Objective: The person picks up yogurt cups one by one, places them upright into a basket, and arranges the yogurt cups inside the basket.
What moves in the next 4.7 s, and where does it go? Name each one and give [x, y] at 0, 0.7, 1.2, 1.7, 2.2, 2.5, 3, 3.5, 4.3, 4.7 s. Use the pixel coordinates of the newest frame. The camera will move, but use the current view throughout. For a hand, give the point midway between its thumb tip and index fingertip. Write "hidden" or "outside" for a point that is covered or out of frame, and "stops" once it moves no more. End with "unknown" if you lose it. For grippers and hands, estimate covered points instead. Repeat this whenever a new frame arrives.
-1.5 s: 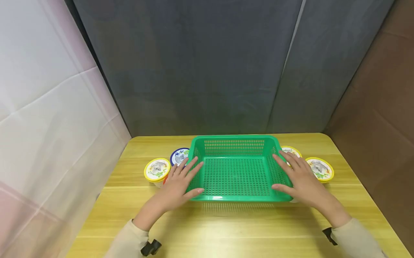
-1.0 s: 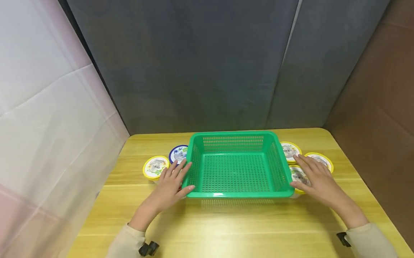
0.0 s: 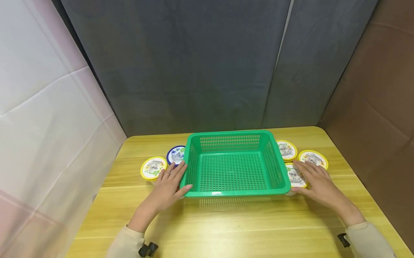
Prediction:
yogurt cup with yellow-rimmed lid: [295, 176] [296, 176] [300, 177] [303, 178] [308, 174] [311, 167] [306, 161] [300, 158] [261, 157] [243, 161]
right hand: [282, 174] [282, 176] [287, 177] [291, 177] [297, 172] [300, 167] [296, 159] [290, 157] [251, 157] [233, 160]

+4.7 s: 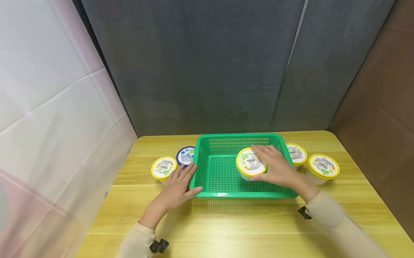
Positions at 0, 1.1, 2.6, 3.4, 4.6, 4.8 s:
yogurt cup with yellow-rimmed lid: [251, 163] [217, 173] [213, 177] stops
right hand: [241, 162] [207, 171] [203, 173] [221, 164] [261, 158] [266, 157]

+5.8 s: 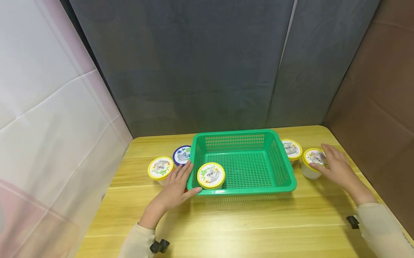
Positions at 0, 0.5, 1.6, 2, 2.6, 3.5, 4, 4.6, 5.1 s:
yogurt cup with yellow-rimmed lid: [316, 161] [316, 161] [319, 160] [320, 155] [320, 151] [300, 142] [279, 146] [258, 156] [246, 164]
right hand: [305, 153] [307, 157] [311, 156] [312, 152] [312, 147] [293, 140] [271, 144] [250, 155] [238, 162]

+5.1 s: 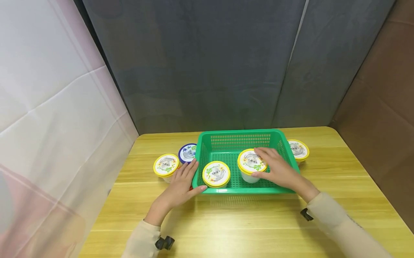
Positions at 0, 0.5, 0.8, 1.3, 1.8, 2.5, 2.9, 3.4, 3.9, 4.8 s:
yogurt cup with yellow-rimmed lid: [252, 163] [247, 168] [246, 170] [246, 172] stops
right hand: [243, 161] [238, 167] [236, 168] [236, 170] [236, 171] [235, 171] [238, 167] [255, 151] [274, 140] [287, 138]

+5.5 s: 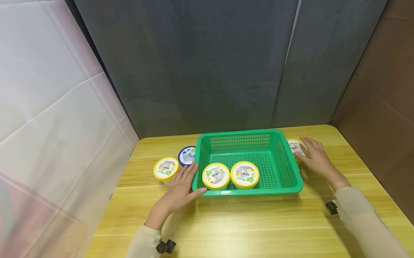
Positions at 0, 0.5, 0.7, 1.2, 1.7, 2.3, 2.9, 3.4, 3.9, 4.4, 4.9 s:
yogurt cup with yellow-rimmed lid: [296, 150] [296, 150] [295, 150] [297, 150] [302, 148] [309, 145] [311, 136] [303, 133] [289, 136] [281, 141] [278, 145]
right hand: [287, 144] [287, 148] [286, 148] [288, 148] [293, 146] [299, 142] [303, 134] [295, 131] [281, 134] [272, 140] [269, 144]

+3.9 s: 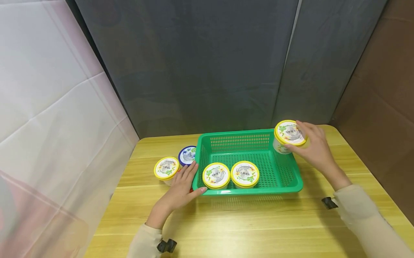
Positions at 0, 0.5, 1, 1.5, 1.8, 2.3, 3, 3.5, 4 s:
yogurt cup with yellow-rimmed lid: [289, 135] [281, 140] [278, 145] [276, 147] [275, 150] [273, 155] [273, 162] [273, 165] [273, 168]
right hand: [281, 134] [272, 139] [269, 144] [268, 146] [266, 149] [264, 154] [264, 160] [264, 163] [264, 165]

